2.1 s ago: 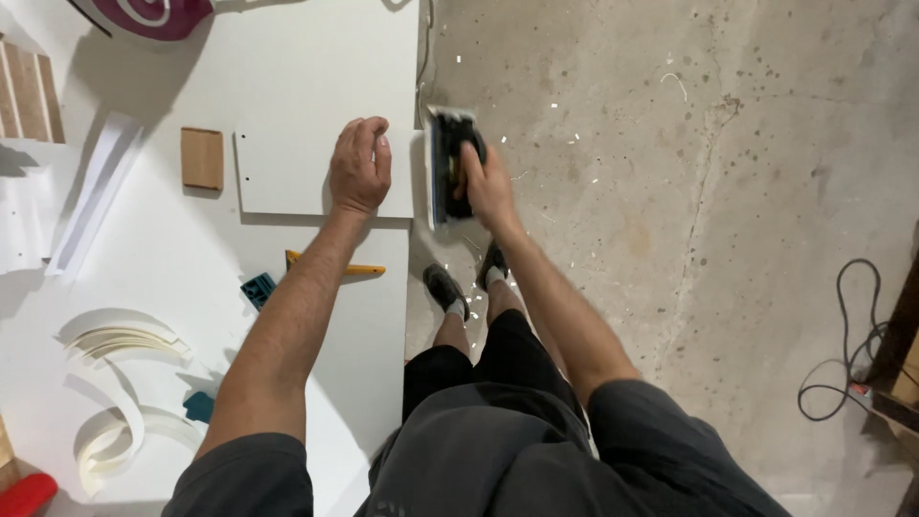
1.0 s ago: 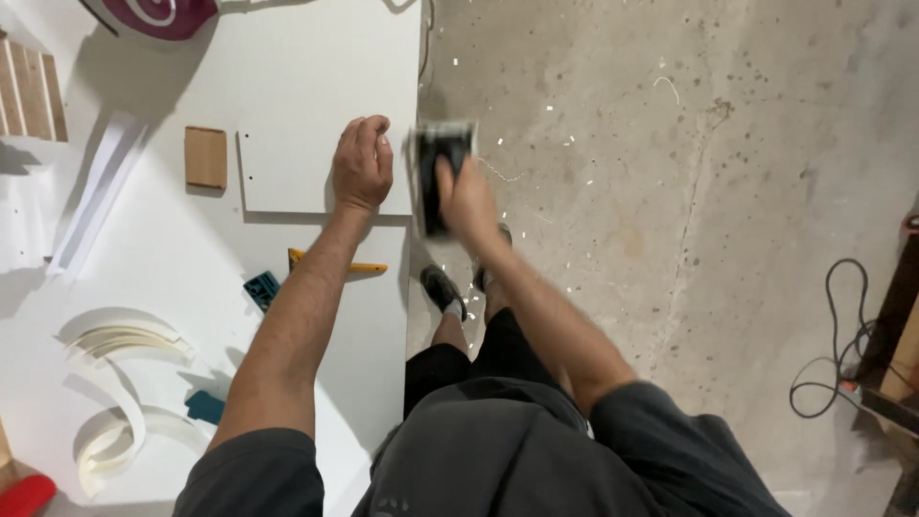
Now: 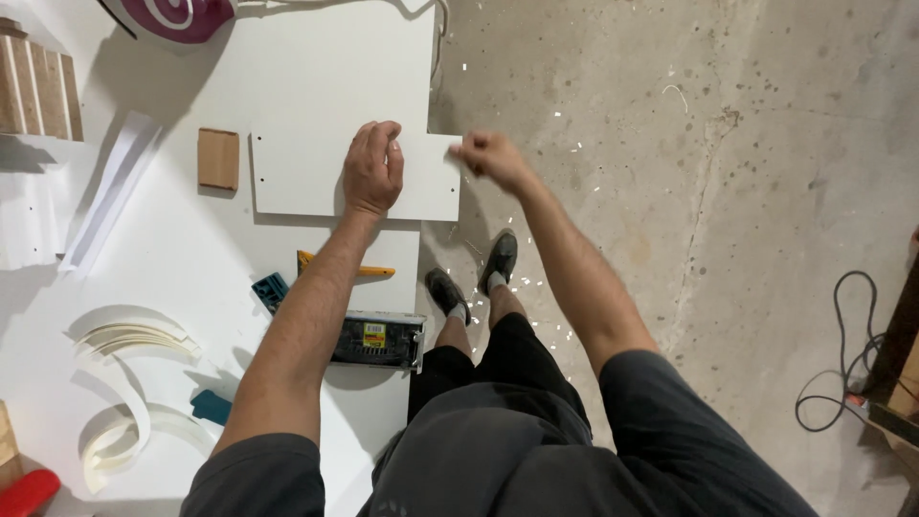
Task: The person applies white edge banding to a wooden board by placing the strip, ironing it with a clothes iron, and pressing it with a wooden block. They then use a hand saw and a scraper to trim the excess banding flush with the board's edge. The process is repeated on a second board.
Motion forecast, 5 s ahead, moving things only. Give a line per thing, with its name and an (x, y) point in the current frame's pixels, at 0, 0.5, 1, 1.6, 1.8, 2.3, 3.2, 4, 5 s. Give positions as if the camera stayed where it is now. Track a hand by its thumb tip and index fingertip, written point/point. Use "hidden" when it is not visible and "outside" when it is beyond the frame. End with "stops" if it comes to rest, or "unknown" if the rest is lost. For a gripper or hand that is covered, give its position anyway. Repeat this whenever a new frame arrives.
black hand sanding block: (376, 340) (376, 340) (376, 340) (376, 340) (376, 340) (376, 340) (381, 343) (474, 226) (473, 191)
left hand: (394, 141)/(398, 129) (399, 143)/(400, 129) (435, 241)/(444, 182) (446, 150)/(434, 135) (441, 150)/(430, 138) (437, 160)/(418, 150) stops
right hand: (450, 154)/(465, 161) (448, 222)/(462, 217) (455, 188)/(457, 195) (451, 184)/(454, 170) (447, 190)/(455, 180) (439, 198)/(450, 179) (371, 396)/(360, 339) (490, 197)/(479, 206) (478, 169)/(475, 160)

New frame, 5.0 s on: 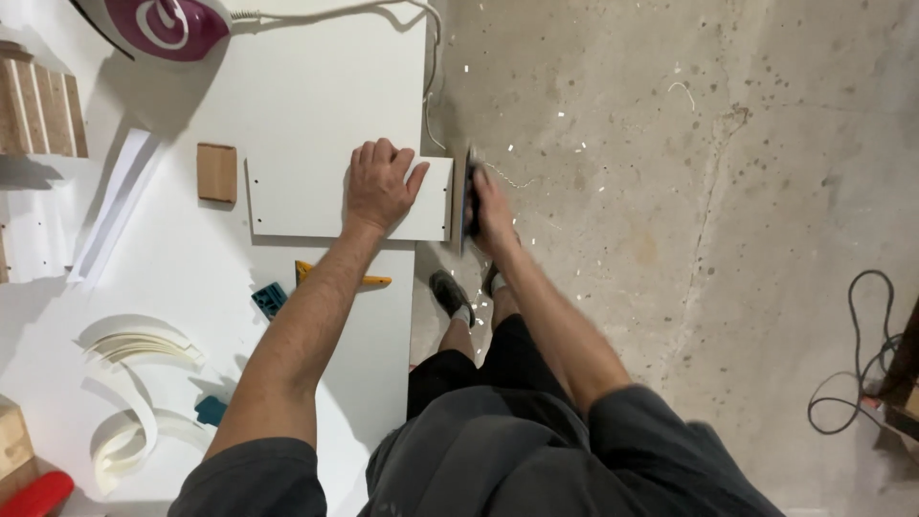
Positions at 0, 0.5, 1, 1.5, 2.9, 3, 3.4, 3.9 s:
black hand sanding block: (465, 198) (471, 288) (459, 231) (463, 185) (455, 181) (449, 231) (451, 275) (458, 247)
left hand: (427, 163)/(405, 163) (427, 163)/(404, 161) (425, 162)/(404, 159) (424, 158)/(403, 160) (411, 149)/(400, 158) stops
right hand: (466, 177)/(465, 168) (473, 259)/(477, 258) (472, 209)/(477, 217) (468, 160)/(474, 177) (456, 160)/(468, 172) (454, 212)/(465, 219) (451, 271)/(466, 275) (458, 226)/(470, 242)

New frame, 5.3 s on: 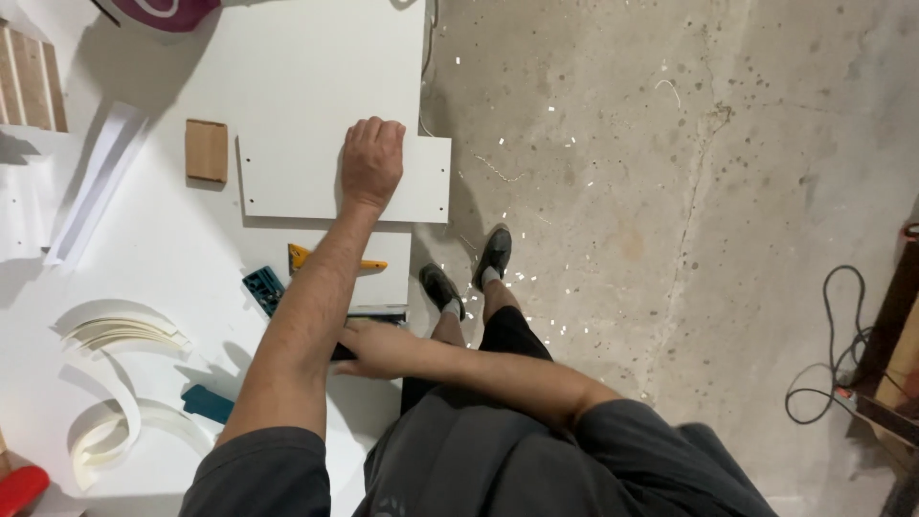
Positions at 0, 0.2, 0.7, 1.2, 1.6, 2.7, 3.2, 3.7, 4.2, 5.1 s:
white board with drilled holes: (346, 178) (346, 177) (347, 179) (348, 180) (346, 179) (347, 181) (349, 181) (350, 179) (356, 187) (400, 272)
left hand: (402, 127)/(393, 139) (401, 125)/(394, 138) (402, 128)/(394, 140) (404, 129)/(395, 140) (403, 129)/(395, 140) (404, 131)/(395, 139) (405, 129)/(395, 143) (405, 130)/(396, 140) (394, 134)/(382, 127) (370, 364)/(339, 350)
right hand: (328, 368)/(332, 337) (445, 234)/(445, 234) (454, 141)/(453, 143) (447, 139)/(448, 146) (443, 187)/(445, 191) (436, 158)/(443, 155) (447, 139)/(452, 135) (462, 199)/(464, 207) (435, 174)/(436, 185) (451, 162)/(453, 168)

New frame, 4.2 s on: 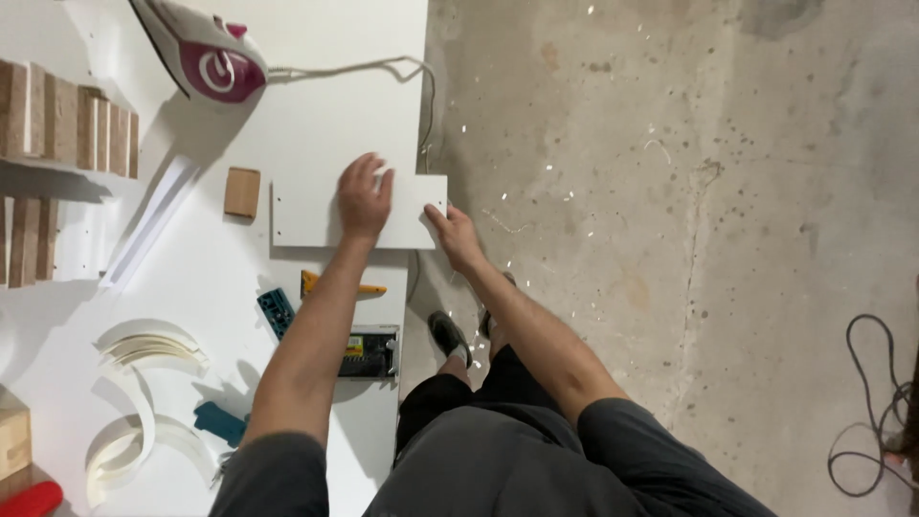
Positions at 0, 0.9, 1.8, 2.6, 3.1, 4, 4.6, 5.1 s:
white board with drilled holes: (359, 213) (385, 270) (268, 267) (215, 242) (182, 243) (164, 173) (286, 201) (201, 208)
left hand: (392, 170)/(383, 164) (347, 327)/(326, 325) (362, 349)/(352, 335) (133, 312)/(53, 358) (27, 314)/outside (120, 403)/(92, 410) (303, 225)/(282, 239) (184, 231)/(177, 252)
right hand: (426, 203)/(428, 214) (433, 184)/(439, 196) (184, 109)/(150, 113) (184, 192)/(170, 198) (158, 177)/(150, 183) (63, 107)/(70, 111) (251, 183)/(277, 201) (218, 181)/(210, 174)

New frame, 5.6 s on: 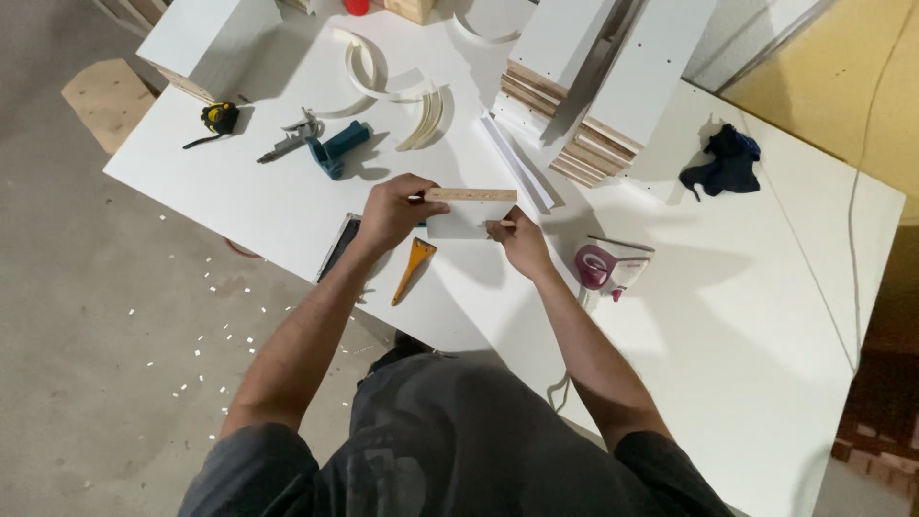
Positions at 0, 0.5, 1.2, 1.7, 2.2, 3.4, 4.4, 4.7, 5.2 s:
white board with drilled holes: (470, 211) (462, 196) (458, 194) (464, 198) (469, 200) (471, 208) (468, 193) (468, 196) (469, 209)
white edge banding strip: hidden hidden (424, 119) (422, 117) (474, 179) (472, 192) (467, 189) (468, 183) hidden
long folded white paper strip: (514, 162) (514, 162) (514, 162) (514, 162) (514, 162) (514, 162) (542, 148) (462, 151) (455, 181)
left hand: (446, 207)/(440, 193) (392, 143)/(389, 143) (395, 142)/(392, 144) (394, 135)/(390, 134) (432, 173)/(426, 168) (426, 202)/(429, 192) (512, 147)/(513, 146) (468, 132)/(477, 142) (458, 161)/(459, 165)
right hand: (486, 223)/(494, 218) (492, 197)/(501, 179) (490, 195)/(494, 176) (495, 197)/(499, 178) (498, 197)/(506, 172) (510, 204)/(512, 197) (512, 198)/(511, 187) stops

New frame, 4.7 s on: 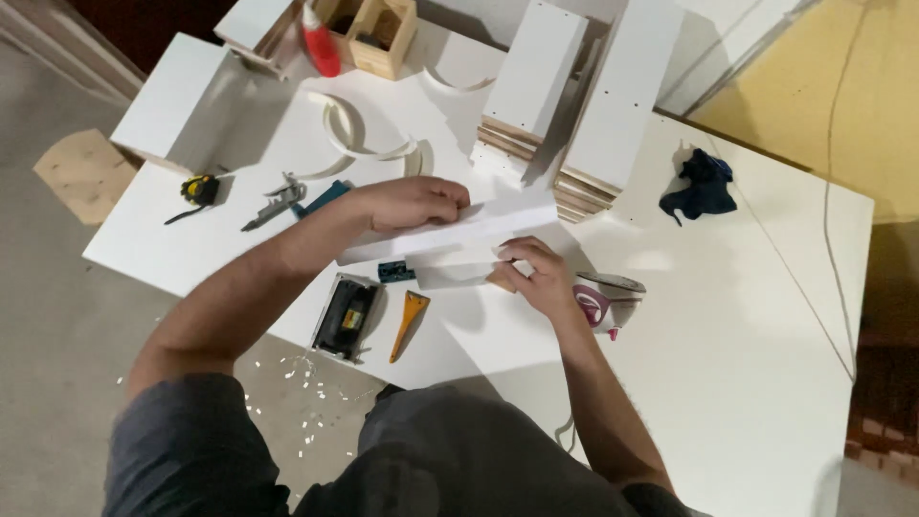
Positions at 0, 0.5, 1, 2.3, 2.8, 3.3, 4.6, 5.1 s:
long folded white paper strip: (448, 233) (443, 254) (465, 255) (437, 257) (420, 257) (428, 259) (427, 257) (409, 258)
purple and white clothes iron: (605, 303) (605, 303) (605, 303) (605, 303) (605, 303) (605, 303) (542, 275) (489, 261)
left hand: (453, 214)/(462, 221) (445, 237)/(445, 237) (459, 266)/(464, 258) (428, 265)/(436, 257) (451, 277)/(441, 240) (448, 267)/(440, 249) stops
right hand: (500, 262)/(500, 255) (502, 258)/(504, 249) (503, 261)/(505, 248) (495, 265)/(489, 261) (498, 269)/(495, 266) (504, 269)/(496, 261) (520, 263)/(558, 248) (467, 257)/(509, 234)

